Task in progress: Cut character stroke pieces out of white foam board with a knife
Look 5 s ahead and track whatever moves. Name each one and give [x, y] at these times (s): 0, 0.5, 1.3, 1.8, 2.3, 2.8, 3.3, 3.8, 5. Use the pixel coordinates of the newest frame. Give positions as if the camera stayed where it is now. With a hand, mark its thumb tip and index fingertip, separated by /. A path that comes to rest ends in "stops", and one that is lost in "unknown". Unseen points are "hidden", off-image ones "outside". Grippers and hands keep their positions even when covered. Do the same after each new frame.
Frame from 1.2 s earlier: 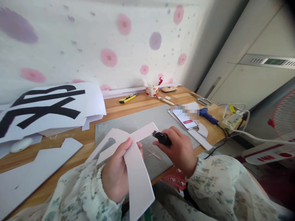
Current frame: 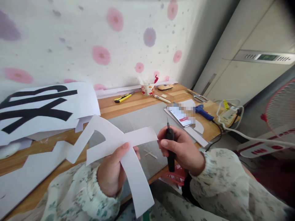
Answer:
white foam character cutout: [121, 141] [121, 137] [121, 137] [122, 138] [121, 140] [129, 141] [137, 146] [140, 148] [139, 148]
black utility knife: [170, 145] [161, 139] [169, 132] [175, 146] [169, 152] [176, 154] [177, 170] [176, 178] [182, 193]
left hand: [133, 143]/[135, 149] [127, 141]/[135, 146] [131, 138]/[134, 147] [135, 144]/[136, 149] [137, 150]/[139, 151] [145, 158]/[141, 164] [144, 161]/[144, 169] [145, 171]/[146, 174] [145, 168]/[143, 175]
right hand: [159, 140]/[159, 139] [153, 142]/[158, 137] [157, 135]/[164, 132] [170, 142]/[159, 136] [160, 154]/[159, 145] [169, 143]/[162, 140] [167, 161]/[171, 173] [164, 171]/[175, 181] [167, 188]/[179, 196]

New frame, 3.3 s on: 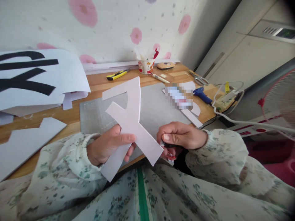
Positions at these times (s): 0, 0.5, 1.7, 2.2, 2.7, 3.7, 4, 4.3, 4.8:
white foam character cutout: [130, 123] [133, 126] [133, 125] [134, 128] [134, 125] [130, 128] [130, 128] [130, 128] [131, 136]
black utility knife: [171, 145] [169, 153] [173, 165] [169, 140] [167, 114] [152, 131] [155, 125] [157, 127] [151, 134]
left hand: [137, 138]/[137, 145] [139, 146]/[139, 149] [138, 143]/[136, 150] [141, 149]/[140, 152] [143, 147]/[139, 143] [137, 145]/[142, 156] [135, 145]/[142, 155] [133, 146]/[142, 154] [133, 156]/[136, 167]
right hand: [161, 137]/[164, 148] [158, 146]/[167, 155] [160, 161]/[170, 167] [160, 125]/[159, 138] [163, 113]/[163, 100] [155, 130]/[146, 126] [157, 126]/[149, 118] [152, 132]/[150, 125] [149, 139]/[149, 141]

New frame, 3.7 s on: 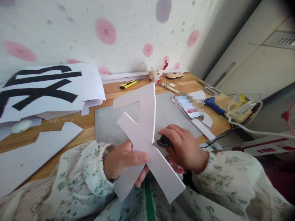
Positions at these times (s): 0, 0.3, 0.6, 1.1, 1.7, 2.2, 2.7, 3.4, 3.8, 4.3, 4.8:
white foam character cutout: [142, 138] [143, 137] [143, 138] [144, 146] [143, 147] [145, 149] [143, 143] stops
black utility knife: [164, 142] [167, 136] [170, 138] [164, 146] [162, 149] [164, 154] [165, 152] [167, 150] [169, 154] stops
left hand: [150, 156]/[154, 167] [149, 155]/[154, 167] [146, 157]/[153, 165] [147, 167]/[148, 179] [145, 168]/[142, 184] [144, 172]/[145, 182] [147, 164]/[148, 173] [150, 166]/[150, 177] [151, 159]/[153, 169] [152, 160]/[158, 168] [153, 162]/[157, 171]
right hand: [167, 141]/[158, 136] [169, 136]/[161, 128] [165, 143]/[162, 136] [163, 151]/[162, 153] [159, 155]/[158, 157] [164, 161]/[166, 165] [161, 163]/[153, 150] [166, 152]/[161, 150] [167, 155]/[164, 155] [165, 153]/[162, 153] [164, 153]/[161, 153]

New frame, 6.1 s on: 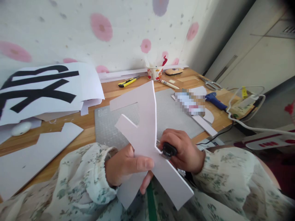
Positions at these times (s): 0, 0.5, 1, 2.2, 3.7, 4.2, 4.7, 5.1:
black utility knife: [168, 150] [167, 148] [170, 151] [167, 147] [175, 132] [168, 154] [167, 156] [166, 153]
left hand: [155, 162]/[156, 178] [156, 162]/[153, 182] [155, 162]/[157, 178] [154, 163]/[156, 181] [156, 158]/[158, 171] [150, 160]/[154, 175] [153, 166]/[154, 184] [153, 165]/[155, 183]
right hand: [165, 150]/[163, 151] [164, 147]/[163, 149] [164, 152]/[165, 152] [165, 148]/[163, 149] [162, 140]/[165, 142] [164, 154]/[163, 156] [160, 153]/[163, 155] [161, 151]/[161, 153]

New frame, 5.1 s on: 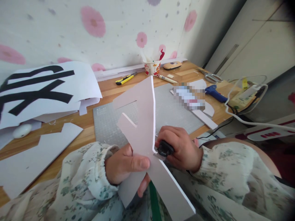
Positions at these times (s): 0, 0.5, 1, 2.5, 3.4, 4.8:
white foam character cutout: [143, 142] [142, 140] [147, 137] [138, 131] [140, 136] [142, 138]
black utility knife: [165, 149] [164, 145] [174, 130] [175, 146] [171, 147] [174, 152]
left hand: [150, 161]/[154, 178] [150, 158]/[153, 179] [156, 150]/[156, 159] [148, 145]/[142, 167] [150, 152]/[156, 161] [152, 156]/[156, 166]
right hand: [159, 147]/[160, 149] [158, 139]/[160, 143] [158, 137]/[162, 140] [163, 146]/[171, 149] [160, 143]/[168, 147] [160, 149]/[169, 151]

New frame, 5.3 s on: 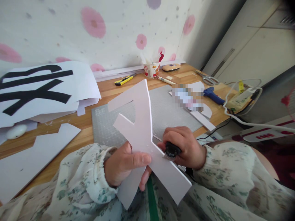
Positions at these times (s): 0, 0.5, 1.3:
black utility knife: [171, 150] [170, 147] [176, 127]
left hand: [152, 156]/[158, 166] [152, 158]/[159, 167] [149, 152]/[147, 160]
right hand: [158, 146]/[168, 150] [158, 144]/[166, 148] [164, 129]/[164, 129]

